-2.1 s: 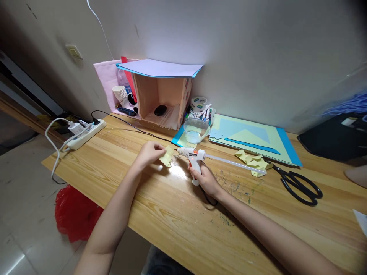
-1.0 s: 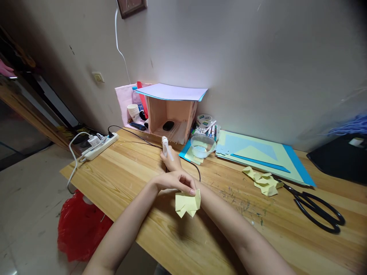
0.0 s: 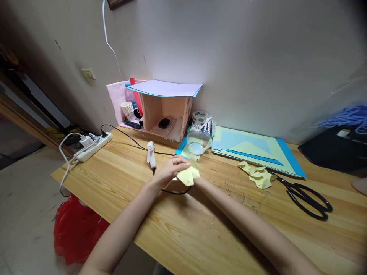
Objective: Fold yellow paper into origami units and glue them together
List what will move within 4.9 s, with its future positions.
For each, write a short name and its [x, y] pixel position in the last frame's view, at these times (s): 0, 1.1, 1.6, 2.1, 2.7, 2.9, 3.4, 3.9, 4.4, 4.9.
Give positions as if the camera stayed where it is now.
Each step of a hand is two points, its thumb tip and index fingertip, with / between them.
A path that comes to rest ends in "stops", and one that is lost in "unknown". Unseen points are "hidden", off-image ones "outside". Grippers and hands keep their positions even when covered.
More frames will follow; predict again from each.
folded yellow paper unit: [188, 174] [196, 170] [195, 169] [193, 169] [193, 170] [194, 174] stops
left hand: [191, 166]/[189, 168] [198, 174]/[199, 175] [195, 170]/[195, 173] [196, 168]/[194, 172] [196, 169]/[193, 171] [198, 171]/[196, 173] [197, 170]/[195, 173] [199, 174]/[195, 177] [195, 172]/[195, 176] [199, 175]/[195, 178]

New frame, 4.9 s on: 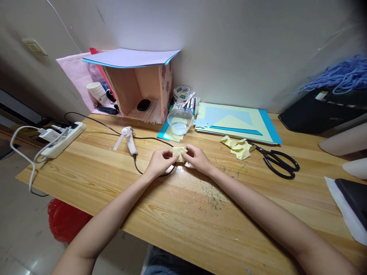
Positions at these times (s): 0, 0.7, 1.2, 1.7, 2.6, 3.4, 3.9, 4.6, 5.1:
white hot glue gun: [130, 140] [130, 140] [130, 140] [130, 140] [130, 140] [126, 142] [147, 136] [170, 153] [169, 153]
folded yellow paper unit: [179, 154] [179, 154] [190, 142] [195, 139] stops
folded yellow paper unit: [229, 143] [229, 143] [229, 143] [233, 140] [181, 148] [118, 179] [113, 145] [150, 152] [150, 156]
left hand: [179, 156]/[176, 159] [177, 154]/[174, 161] [177, 154]/[176, 157] [185, 159]/[183, 166] [179, 151]/[179, 144] [125, 169]/[131, 167] [117, 140]/[120, 140] [148, 149]/[149, 152] [150, 152]/[149, 155]
right hand: [182, 153]/[184, 156] [183, 151]/[184, 154] [195, 140]/[193, 136] [232, 138]/[226, 134] [189, 155]/[186, 159] [132, 152]/[138, 143] [145, 146]/[143, 148] [168, 163]/[169, 169] [168, 164]/[165, 161]

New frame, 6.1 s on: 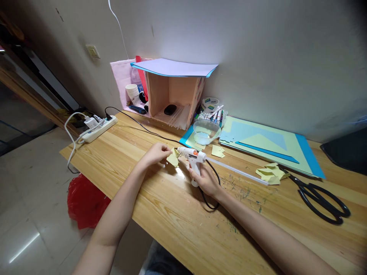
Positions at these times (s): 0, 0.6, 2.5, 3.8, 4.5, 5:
white hot glue gun: [194, 159] [194, 158] [155, 141] stops
folded yellow paper unit: [173, 157] [172, 156] [190, 160] [200, 164] [197, 165] [196, 164]
left hand: [173, 154]/[171, 157] [172, 153]/[171, 154] [191, 153]/[191, 156] [196, 165]/[199, 163] [195, 164]/[198, 165] [196, 161]/[198, 164]

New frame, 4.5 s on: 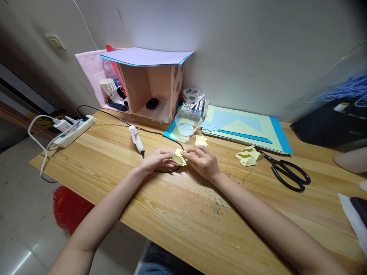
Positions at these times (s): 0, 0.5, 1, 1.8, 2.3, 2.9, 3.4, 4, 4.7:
white hot glue gun: [136, 138] [136, 138] [136, 138] [136, 138] [136, 138] [136, 138] [136, 138] [135, 136] [178, 146]
folded yellow paper unit: [179, 157] [179, 157] [179, 157] [182, 157] [178, 158] [178, 163] [142, 195] [112, 128] [154, 147]
left hand: [177, 157]/[181, 157] [177, 154]/[181, 157] [179, 154]/[179, 158] [180, 157]/[180, 161] [179, 154]/[175, 158] [180, 158]/[181, 154] [150, 181]/[149, 180] [111, 127]/[112, 129] [152, 141]/[153, 142]
right hand: [188, 157]/[181, 154] [188, 158]/[180, 155] [186, 155]/[182, 152] [185, 154]/[187, 159] [180, 164]/[183, 163] [186, 154]/[185, 154] [181, 149]/[179, 146] [131, 144]/[134, 141] [173, 156]/[172, 158]

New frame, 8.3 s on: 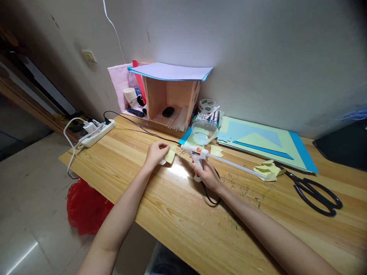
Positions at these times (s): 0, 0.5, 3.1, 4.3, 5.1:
white hot glue gun: [197, 155] [195, 156] [162, 137] stops
folded yellow paper unit: [170, 154] [172, 156] [183, 160] [190, 163] [191, 164]
left hand: [170, 147]/[170, 148] [174, 149]/[173, 150] [185, 154]/[185, 155] [189, 156]/[187, 153] [191, 156]/[190, 158]
right hand: [193, 164]/[191, 162] [192, 164]/[193, 169] [182, 153]/[181, 153] [198, 159]/[198, 158] [199, 160]/[197, 159]

